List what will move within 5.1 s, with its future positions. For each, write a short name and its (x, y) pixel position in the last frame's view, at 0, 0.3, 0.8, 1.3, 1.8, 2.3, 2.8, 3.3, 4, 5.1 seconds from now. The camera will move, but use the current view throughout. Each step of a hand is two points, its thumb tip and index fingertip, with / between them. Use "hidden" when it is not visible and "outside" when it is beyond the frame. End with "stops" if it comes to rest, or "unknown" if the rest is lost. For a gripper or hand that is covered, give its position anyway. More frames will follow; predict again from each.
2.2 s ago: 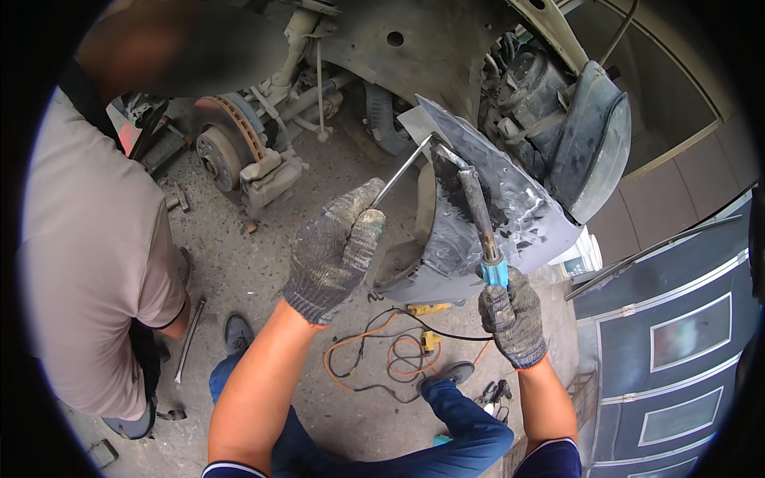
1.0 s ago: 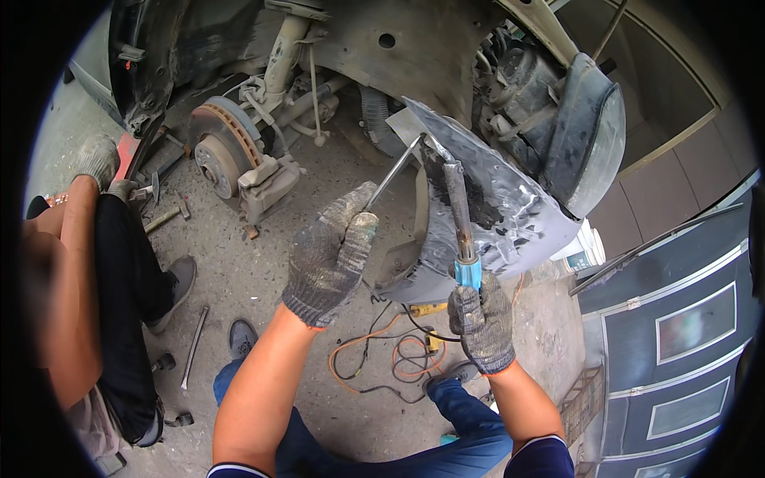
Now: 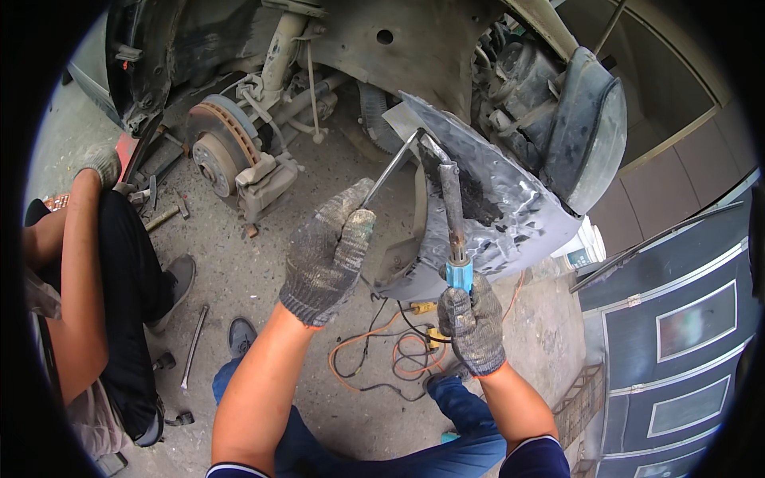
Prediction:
right hand: (446, 290)/(447, 278) (446, 291)/(445, 276) (449, 292)/(444, 279) (450, 294)/(448, 285) (449, 282)/(453, 282) (454, 282)/(452, 286) (450, 278)/(448, 283) (441, 284)/(438, 276) (438, 286)/(431, 276) (444, 285)/(439, 292)

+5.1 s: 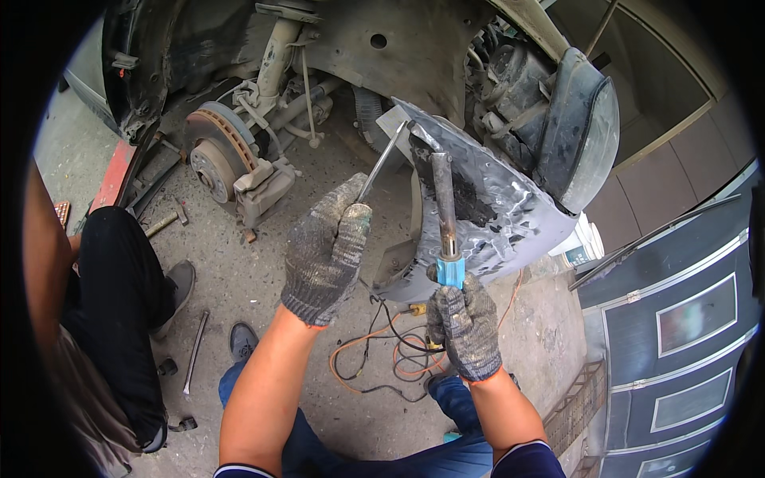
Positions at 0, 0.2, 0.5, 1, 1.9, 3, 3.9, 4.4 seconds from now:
soldering iron with blue handle: (448, 235) (450, 237) (451, 238) (452, 243) (457, 251) (451, 230) stops

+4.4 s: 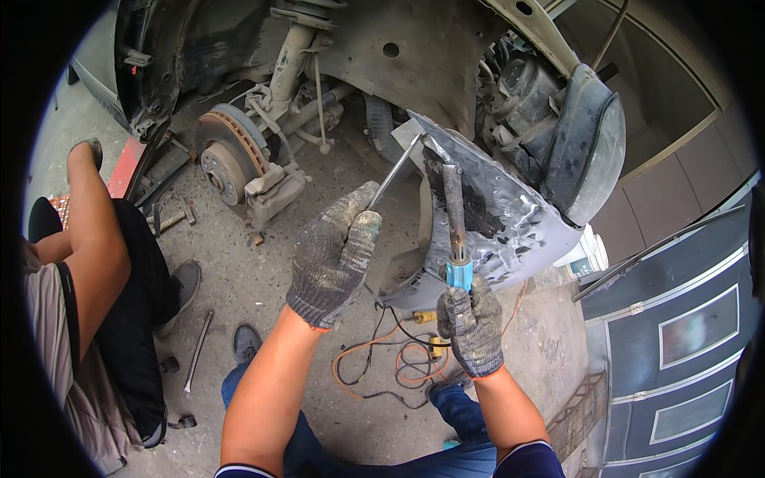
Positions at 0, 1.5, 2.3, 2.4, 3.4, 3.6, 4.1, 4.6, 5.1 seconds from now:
soldering iron with blue handle: (457, 243) (456, 244) (459, 254) (457, 250) (442, 244) (446, 253) (445, 253) (477, 290) (701, 112)
metal screwdriver: (377, 198) (375, 199) (376, 198) (374, 198) (372, 198) (373, 198) (374, 195) (379, 199) (362, 186)
left hand: (372, 220)/(368, 191) (371, 222)/(368, 194) (372, 220)/(368, 192) (372, 220)/(367, 190) (370, 219)/(365, 189) (369, 218)/(364, 188) (369, 217)/(365, 188) (372, 221)/(371, 195) (360, 208)/(362, 185)
right hand: (450, 286)/(450, 293) (448, 291)/(451, 291) (450, 297)/(449, 295) (448, 294)/(447, 290) (431, 297)/(433, 297) (435, 299)/(434, 298) (432, 299)/(433, 298) (462, 332)/(453, 318) (700, 233)/(638, 184)

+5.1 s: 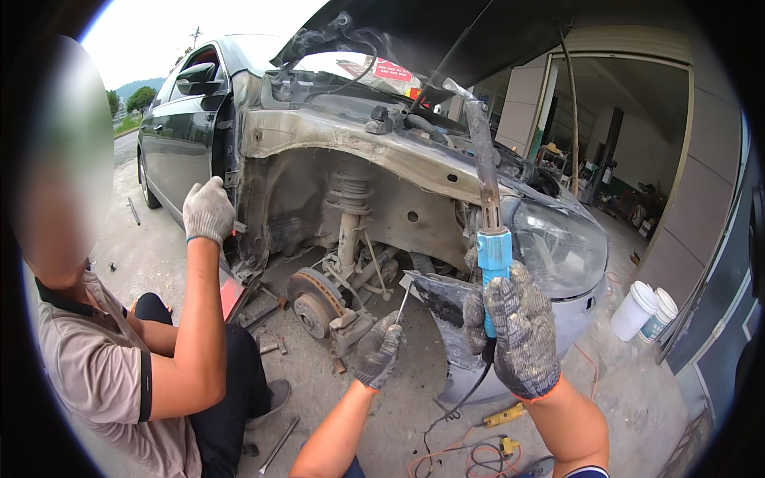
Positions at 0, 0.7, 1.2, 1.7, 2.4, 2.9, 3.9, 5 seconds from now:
soldering iron with blue handle: (491, 208) (519, 401) (502, 416) (499, 388) (460, 350) stops
right hand: (491, 275)/(474, 270) (497, 434)/(500, 425) (477, 454)/(482, 439) (487, 419)/(482, 413) (458, 378)/(454, 377) stops

